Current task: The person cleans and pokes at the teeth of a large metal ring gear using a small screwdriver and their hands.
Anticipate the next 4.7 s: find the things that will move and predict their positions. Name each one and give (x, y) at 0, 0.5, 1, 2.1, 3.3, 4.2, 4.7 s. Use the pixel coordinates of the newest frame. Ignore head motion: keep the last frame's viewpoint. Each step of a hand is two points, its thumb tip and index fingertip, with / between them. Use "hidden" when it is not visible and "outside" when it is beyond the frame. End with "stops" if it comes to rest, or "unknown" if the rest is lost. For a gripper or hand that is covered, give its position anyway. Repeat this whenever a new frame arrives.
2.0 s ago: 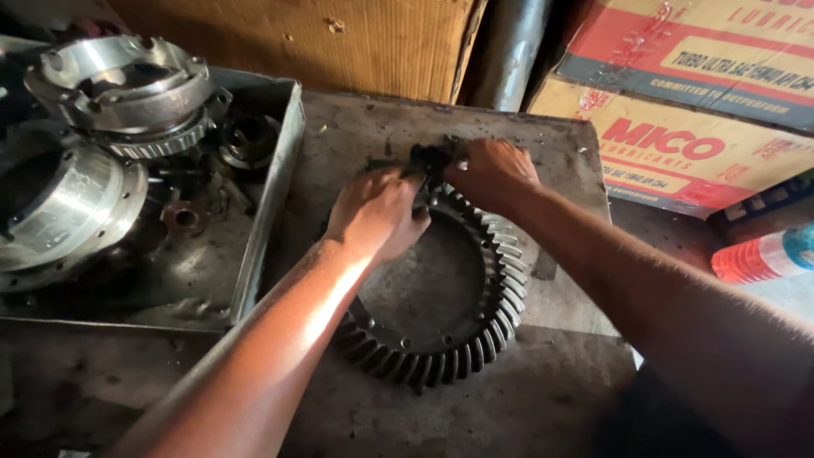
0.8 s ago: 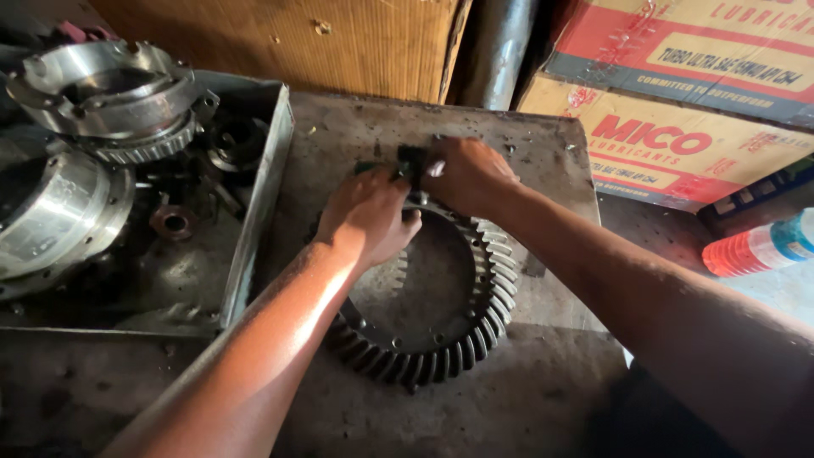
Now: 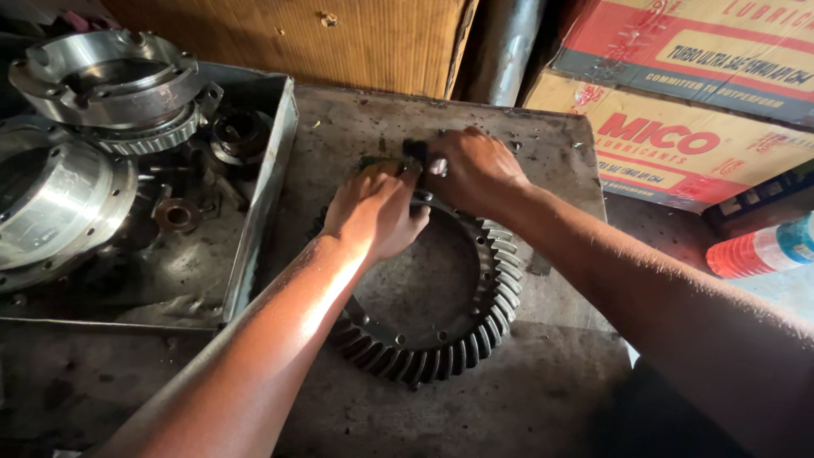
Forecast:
left hand: (421, 209)/(412, 161) (408, 207)/(398, 173) (414, 198)/(395, 173) (410, 205)/(397, 156) (406, 209)/(396, 160) (408, 204)/(397, 167) (407, 204)/(394, 171)
right hand: (424, 177)/(431, 166) (433, 169)/(431, 153) (445, 159)/(453, 150) (446, 178)/(456, 156) (440, 184)/(445, 171) (440, 180)/(443, 163) (435, 182)/(436, 163)

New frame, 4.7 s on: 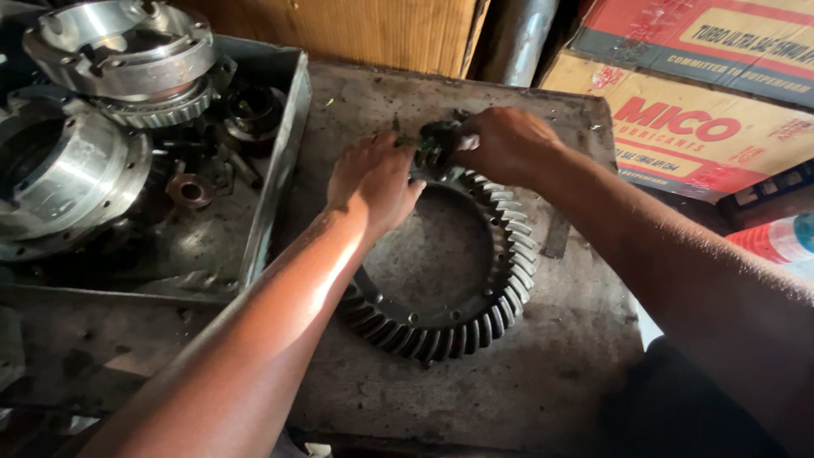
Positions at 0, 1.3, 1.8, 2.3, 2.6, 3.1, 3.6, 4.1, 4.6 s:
left hand: (421, 184)/(408, 150) (428, 181)/(414, 129) (417, 190)/(400, 154) (451, 124)/(413, 97) (437, 193)/(406, 171) (432, 198)/(404, 177) (435, 196)/(421, 150) (428, 194)/(411, 161) (437, 194)/(418, 146)
right hand: (449, 162)/(451, 143) (457, 158)/(459, 140) (468, 153)/(475, 141) (447, 161)/(458, 145) (454, 159)/(462, 150) (469, 151)/(475, 145) (455, 154)/(466, 151) (451, 159)/(451, 143) (455, 159)/(458, 147)

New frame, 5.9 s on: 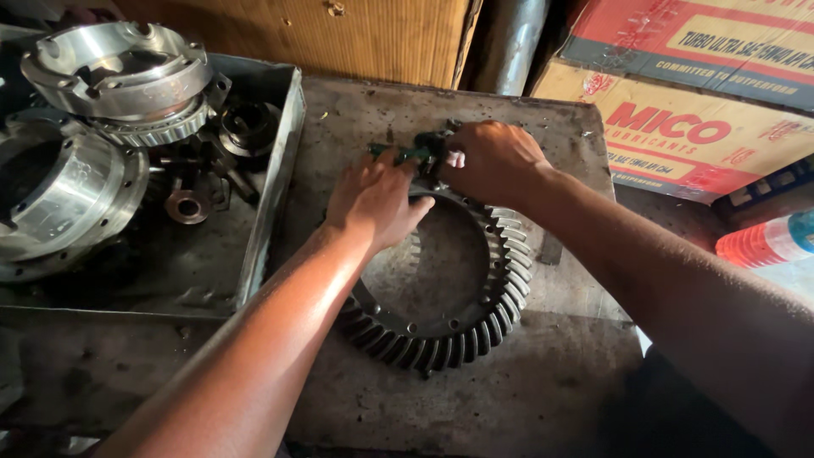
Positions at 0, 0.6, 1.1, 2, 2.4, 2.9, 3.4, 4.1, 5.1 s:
dark greasy rag: (438, 151) (436, 151) (442, 148) (441, 148) (439, 149) (450, 149) stops
left hand: (430, 202)/(410, 156) (428, 203)/(407, 165) (431, 204)/(415, 155) (432, 200)/(415, 147) (427, 196)/(405, 162) (430, 201)/(412, 159) (442, 203)/(424, 150) (444, 216)/(430, 163) (447, 211)/(433, 157)
right hand: (438, 170)/(441, 159) (445, 174)/(442, 155) (453, 168)/(458, 158) (455, 167)/(458, 156) (446, 163)/(441, 155) (464, 191)/(468, 172) (473, 183)/(470, 180) (468, 189)/(466, 176) (472, 179)/(483, 160)

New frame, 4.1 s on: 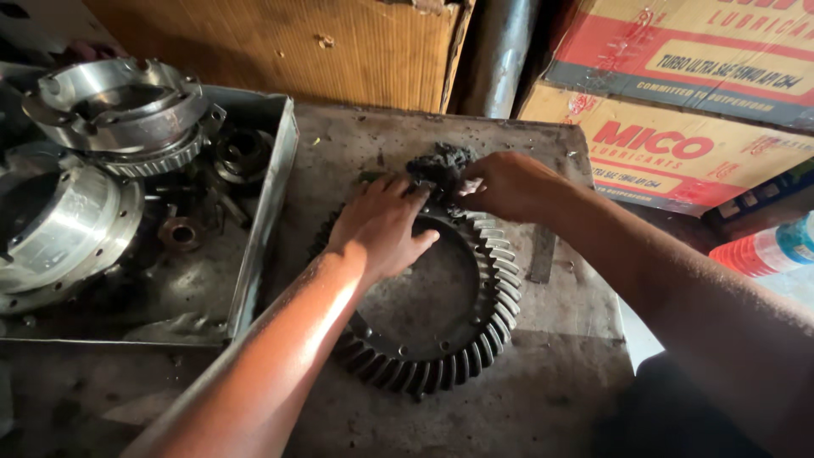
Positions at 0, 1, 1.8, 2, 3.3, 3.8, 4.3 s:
right hand: (460, 207)/(458, 195) (463, 197)/(474, 179) (449, 205)/(455, 187) (462, 200)/(473, 184) (455, 190)/(461, 179) (452, 194)/(455, 178) (450, 196)/(448, 179)

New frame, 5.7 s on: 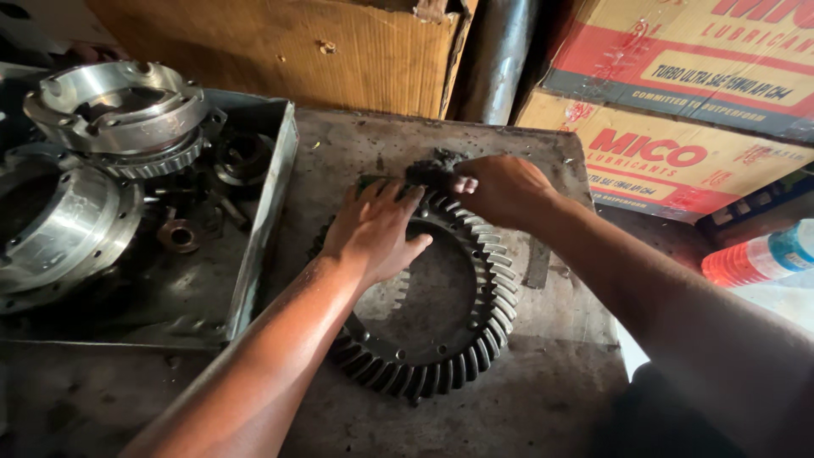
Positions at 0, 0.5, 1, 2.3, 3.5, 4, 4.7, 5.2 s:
dark greasy rag: (438, 174) (433, 174) (436, 175) (430, 179) (432, 177) (431, 178) (453, 154) (471, 166)
left hand: (430, 240)/(417, 182) (427, 240)/(414, 182) (430, 240)/(415, 182) (427, 242)/(413, 186) (428, 241)/(412, 185) (420, 235)/(403, 192) (412, 218)/(391, 174) (372, 227)/(348, 208)
right hand: (462, 193)/(461, 188) (456, 195)/(440, 183) (447, 198)/(453, 185) (441, 211)/(441, 193) (446, 200)/(452, 190) (442, 206)/(446, 192) (457, 136)/(454, 139) (456, 171)/(470, 167)

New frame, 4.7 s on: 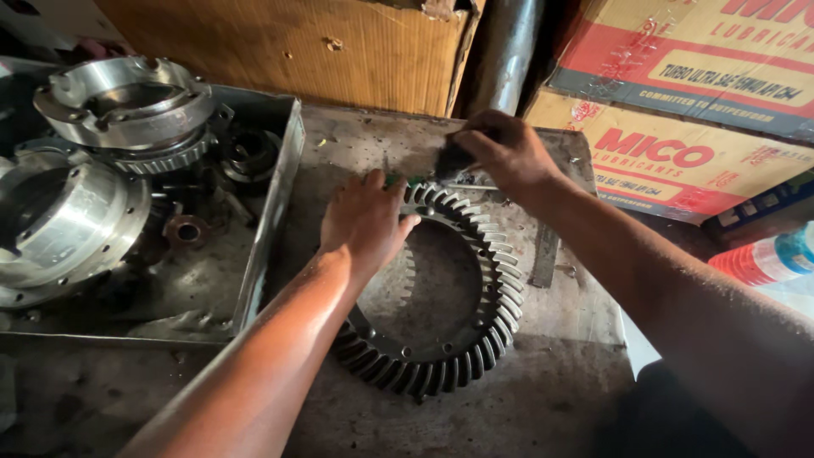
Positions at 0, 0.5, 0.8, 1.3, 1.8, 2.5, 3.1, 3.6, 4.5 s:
large metal ring gear: (418, 290) (419, 297) (417, 316) stops
dark greasy rag: (459, 153) (478, 165) (452, 189) (443, 198) (442, 193) (436, 200) (446, 194) (445, 191) (418, 206)
left hand: (417, 217)/(397, 172) (378, 225)/(353, 206) (405, 232)/(385, 210) (412, 248)/(393, 202) (411, 245)/(398, 210) (415, 241)/(416, 192) (414, 245)/(406, 199) (412, 244)/(404, 201) (411, 246)/(396, 205)
right hand: (464, 135)/(460, 138) (463, 170)/(476, 166) (437, 202)/(442, 187) (437, 214)/(435, 193) (432, 211)/(433, 188) (431, 218)/(430, 193) (436, 210)/(437, 190) (438, 206)/(438, 183) (408, 215)/(407, 191)

